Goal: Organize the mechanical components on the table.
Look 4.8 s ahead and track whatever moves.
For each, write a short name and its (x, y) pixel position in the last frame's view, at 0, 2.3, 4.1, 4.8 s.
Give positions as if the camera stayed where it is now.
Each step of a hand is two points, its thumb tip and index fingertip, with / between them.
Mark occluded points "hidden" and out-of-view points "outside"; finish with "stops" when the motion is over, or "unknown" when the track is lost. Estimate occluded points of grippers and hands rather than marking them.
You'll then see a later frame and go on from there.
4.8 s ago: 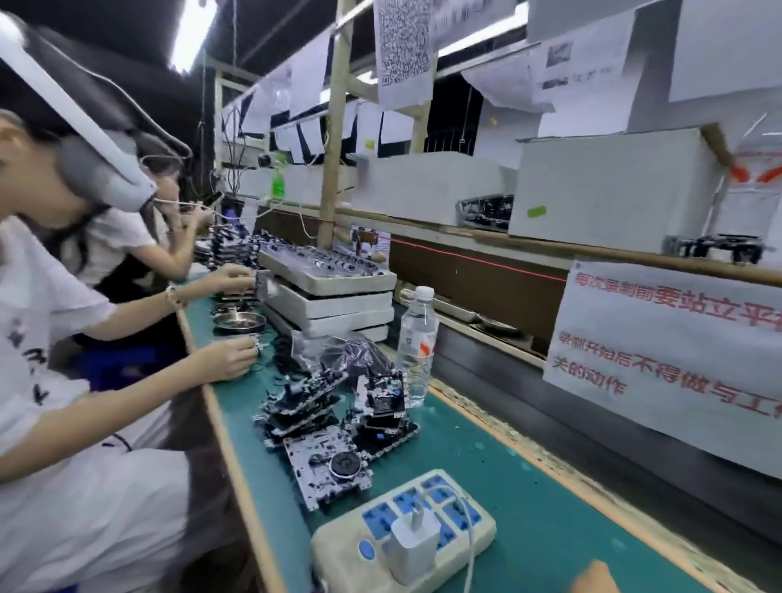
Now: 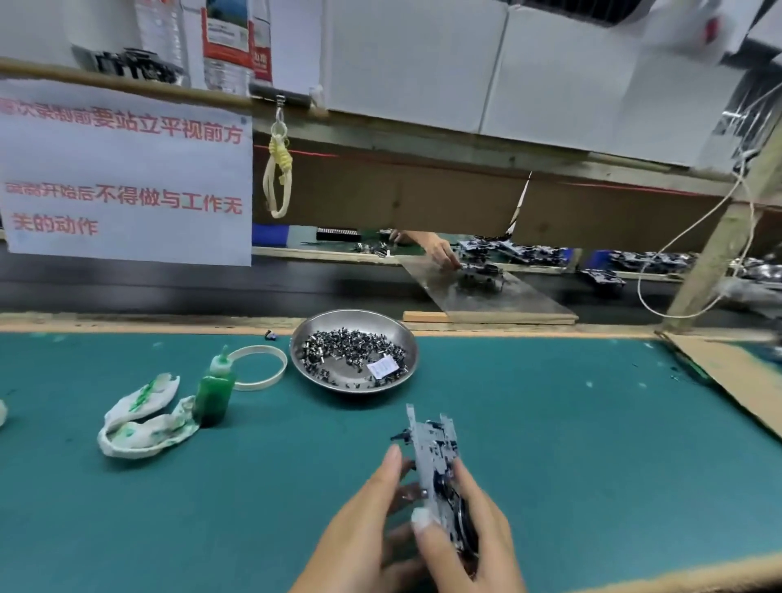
grey metal cassette mechanism: hidden outside (150, 428) hidden

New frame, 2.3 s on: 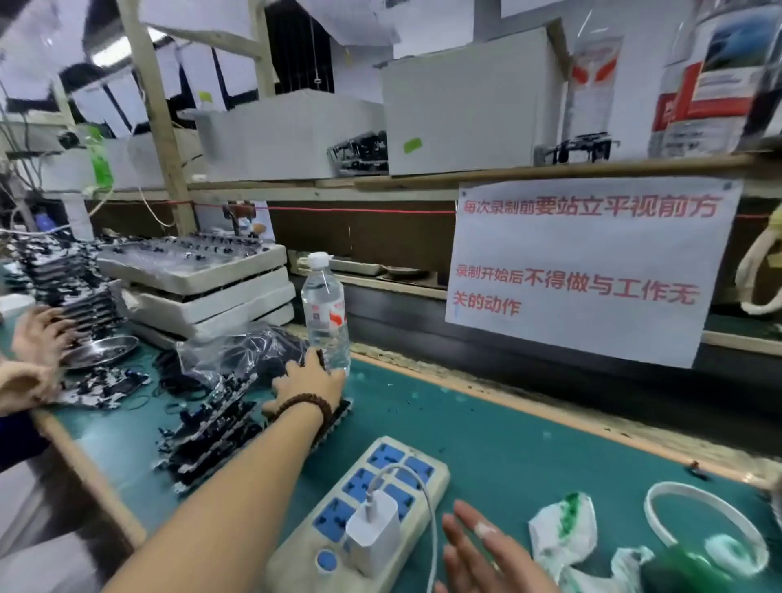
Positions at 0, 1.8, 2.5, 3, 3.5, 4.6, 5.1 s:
grey metal cassette mechanism: (312, 394) outside hidden hidden hidden outside outside
left hand: (333, 369)/(312, 353) outside/(643, 578) unknown
right hand: (495, 523)/(474, 504) outside unknown

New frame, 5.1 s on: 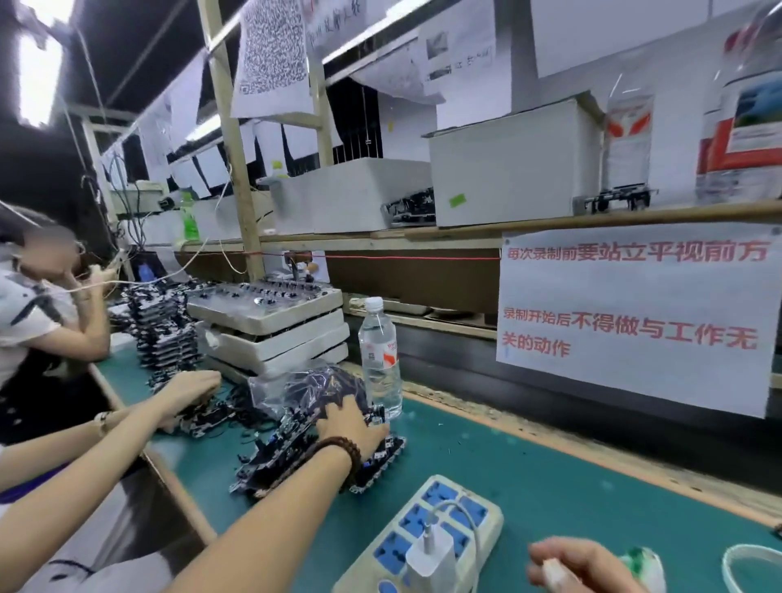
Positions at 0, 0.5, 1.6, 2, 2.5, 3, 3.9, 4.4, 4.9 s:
grey metal cassette mechanism: (360, 438) (366, 436) (415, 407) (521, 485) outside (700, 543) (611, 571) (600, 574) (600, 577)
green-stained white cloth: (644, 569) (644, 569) (644, 569) (644, 569) (644, 569) outside (542, 474) (510, 458) (520, 462)
left hand: (386, 419)/(347, 395) (398, 432)/(357, 407) (424, 369)/(417, 401) (554, 433)/(536, 452) (591, 436)/(622, 475) outside (559, 464)/(557, 456) (572, 484)/(557, 463) (527, 416)/(514, 402)
right hand: (535, 576)/outside (465, 507)/(460, 510) (421, 413)/(445, 336) (534, 468)/(547, 454) (714, 560)/(739, 563) (758, 528)/(735, 529) (653, 555)/(647, 555) (630, 548)/(642, 561) (615, 554)/(637, 578)

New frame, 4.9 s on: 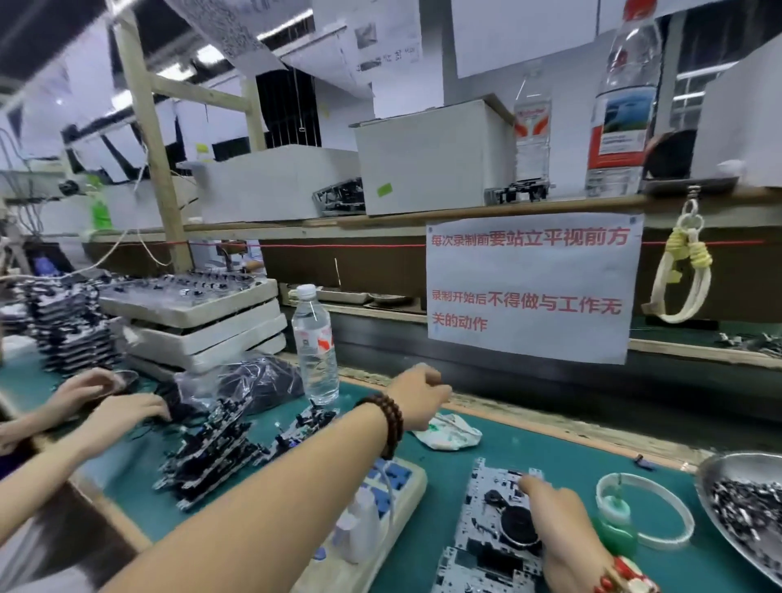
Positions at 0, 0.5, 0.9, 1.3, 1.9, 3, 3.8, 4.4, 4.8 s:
grey metal cassette mechanism: (305, 428) (330, 433) (331, 432) (330, 435) (284, 390) (771, 531) (652, 533) (638, 534) (629, 535)
small green squeeze bottle: (615, 526) (615, 526) (615, 526) (615, 526) (615, 526) (615, 526) (554, 436) (611, 451) (661, 464)
left hand: (445, 384)/(437, 374) (349, 446)/(308, 403) (333, 434)/(312, 415) (316, 453)/(311, 419) (306, 387)/(302, 392) (640, 581)/(593, 482) (577, 445)/(540, 406) unknown
right hand: (514, 491)/(533, 510) (455, 465)/(449, 445) (416, 437)/(405, 427) (413, 429)/(396, 424) (412, 422)/(408, 389) (740, 515)/(708, 522) (658, 539)/(643, 541) unknown

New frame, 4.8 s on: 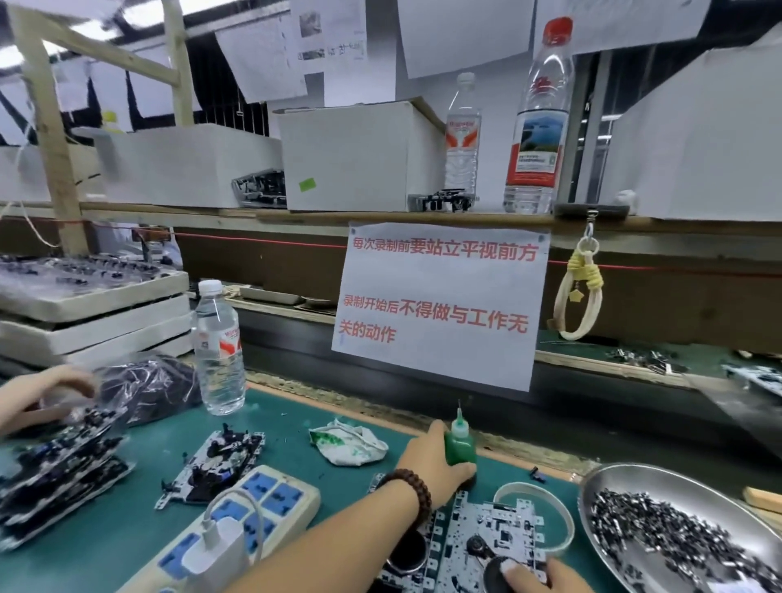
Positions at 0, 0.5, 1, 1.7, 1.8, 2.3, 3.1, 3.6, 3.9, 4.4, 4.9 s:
grey metal cassette mechanism: hidden hidden hidden (209, 454) (209, 454) (221, 445) (235, 433) (301, 405) (353, 460) (426, 468) (401, 526)
small green squeeze bottle: (546, 480) (613, 503) outside hidden hidden hidden hidden hidden hidden hidden hidden

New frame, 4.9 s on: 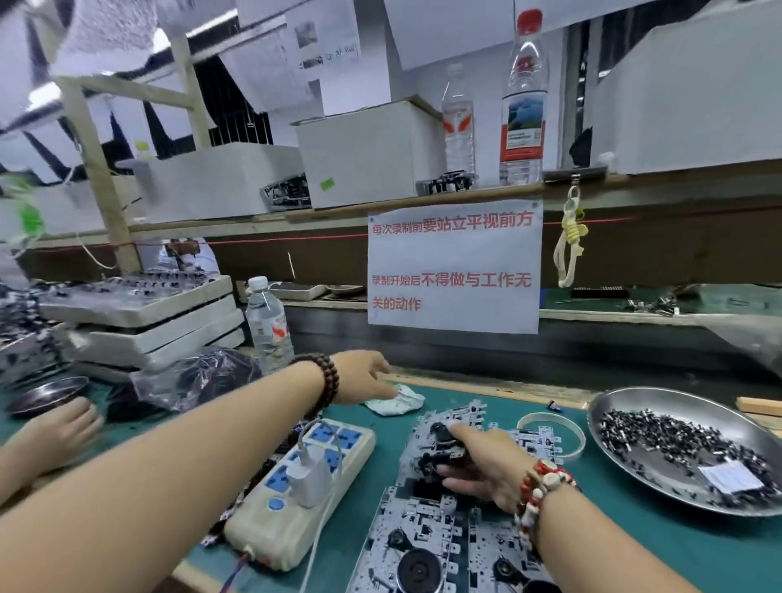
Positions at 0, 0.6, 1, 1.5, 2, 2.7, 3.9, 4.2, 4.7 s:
grey metal cassette mechanism: hidden (301, 426) (302, 412) (299, 414) (308, 367) (502, 383) (528, 437) (533, 449) hidden
left hand: (402, 388)/(391, 367) (330, 406)/(309, 373) (326, 418)/(288, 386) (319, 416)/(285, 397) (337, 369)/(314, 332) (492, 345)/(464, 316) (248, 416)/(216, 392) (248, 437)/(203, 431) unknown
right hand: (439, 427)/(439, 445) (391, 407)/(397, 388) (334, 399)/(328, 362) (321, 404)/(316, 385) (346, 380)/(341, 318) (493, 393)/(510, 386) unknown

